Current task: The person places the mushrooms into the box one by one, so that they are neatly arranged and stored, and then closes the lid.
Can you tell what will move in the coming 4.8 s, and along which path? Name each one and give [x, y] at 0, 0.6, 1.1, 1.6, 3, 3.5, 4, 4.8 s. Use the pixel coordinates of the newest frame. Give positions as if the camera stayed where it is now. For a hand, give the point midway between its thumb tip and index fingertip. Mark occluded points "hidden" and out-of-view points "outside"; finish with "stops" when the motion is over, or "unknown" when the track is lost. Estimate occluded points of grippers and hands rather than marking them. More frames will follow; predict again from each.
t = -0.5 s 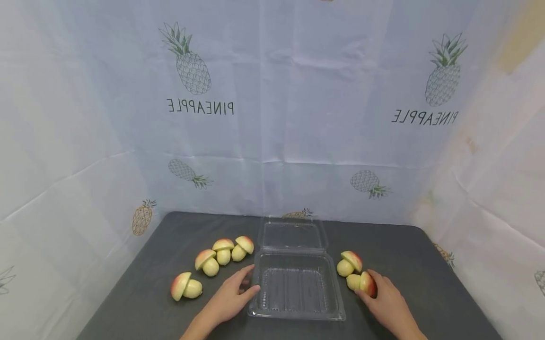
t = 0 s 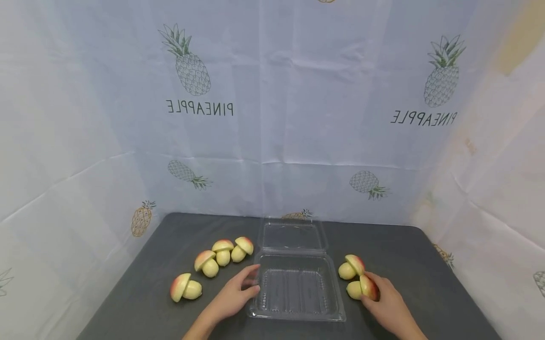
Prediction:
yellow toy mushroom with red cap: [362, 288] [357, 287] [355, 282] [346, 275] [305, 265] [292, 269] [283, 273] [273, 273]
right hand: [364, 289] [358, 285] [354, 277] [345, 270] [301, 263] [287, 266] [278, 271] [274, 270]

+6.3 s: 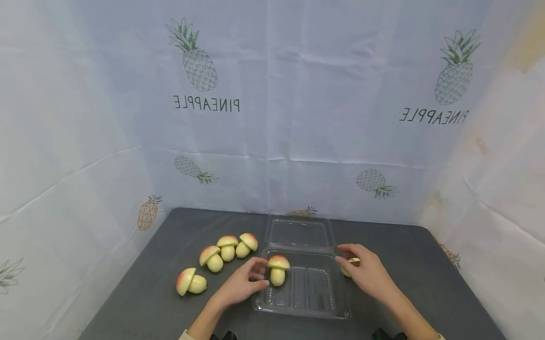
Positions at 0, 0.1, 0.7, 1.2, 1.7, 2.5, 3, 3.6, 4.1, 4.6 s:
yellow toy mushroom with red cap: [353, 265] [353, 265] [353, 265] [355, 265] [354, 265] [353, 255] [341, 255] [328, 262] [318, 268] [309, 271]
right hand: [337, 256] [342, 255] [359, 254] [360, 258] [356, 259] [353, 248] [340, 248] [325, 256] [313, 262] [303, 266]

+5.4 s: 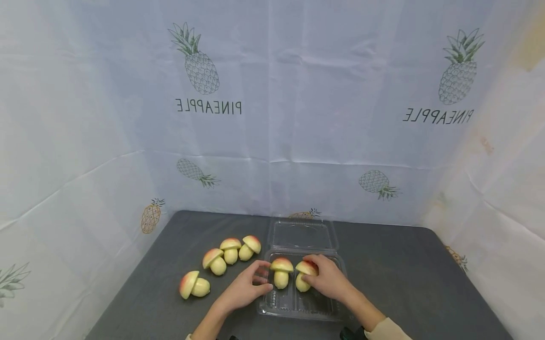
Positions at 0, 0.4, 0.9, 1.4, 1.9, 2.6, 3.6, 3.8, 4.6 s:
left hand: [271, 279] [271, 279] [271, 279] [271, 280] [271, 279] [271, 279] [270, 275] [268, 275] [241, 271]
right hand: [301, 272] [303, 273] [313, 270] [331, 269] [343, 274] [340, 280] stops

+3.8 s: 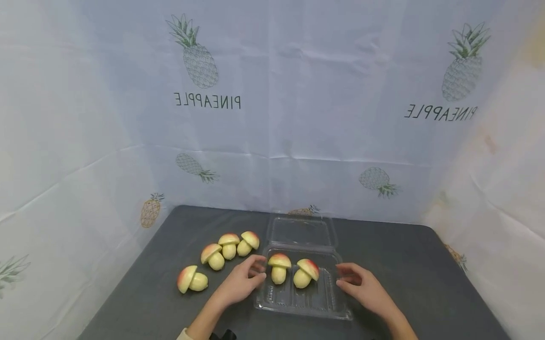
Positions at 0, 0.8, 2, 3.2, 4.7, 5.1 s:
yellow toy mushroom with red cap: [192, 280] [192, 280] [193, 280] [212, 277] [278, 272] [299, 275]
left hand: [266, 271] [239, 267] [188, 267] [214, 270] [283, 266] [305, 268]

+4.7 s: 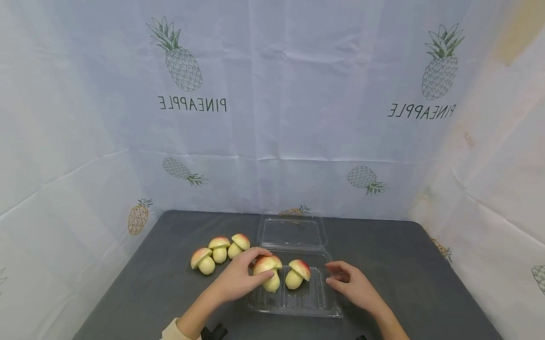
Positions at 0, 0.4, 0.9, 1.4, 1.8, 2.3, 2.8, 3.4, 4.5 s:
yellow toy mushroom with red cap: [267, 274] [288, 276] [307, 274] [317, 277] [317, 274] [316, 280] [315, 284] stops
left hand: [273, 267] [295, 268] [313, 268] [323, 272] [324, 271] [322, 270] [321, 279] [323, 287] [321, 284]

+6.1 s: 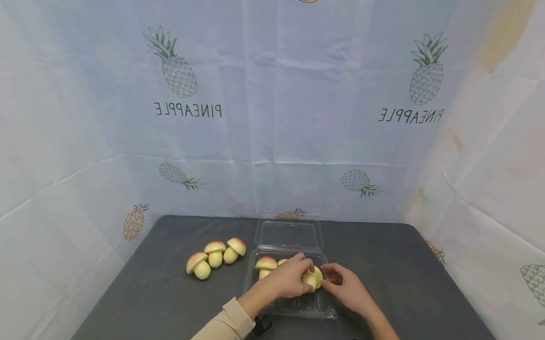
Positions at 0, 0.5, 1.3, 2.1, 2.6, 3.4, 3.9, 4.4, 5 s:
left hand: [315, 286] [313, 279] [311, 278] [312, 278] [302, 274] [273, 259] [247, 257] [221, 254] [199, 254]

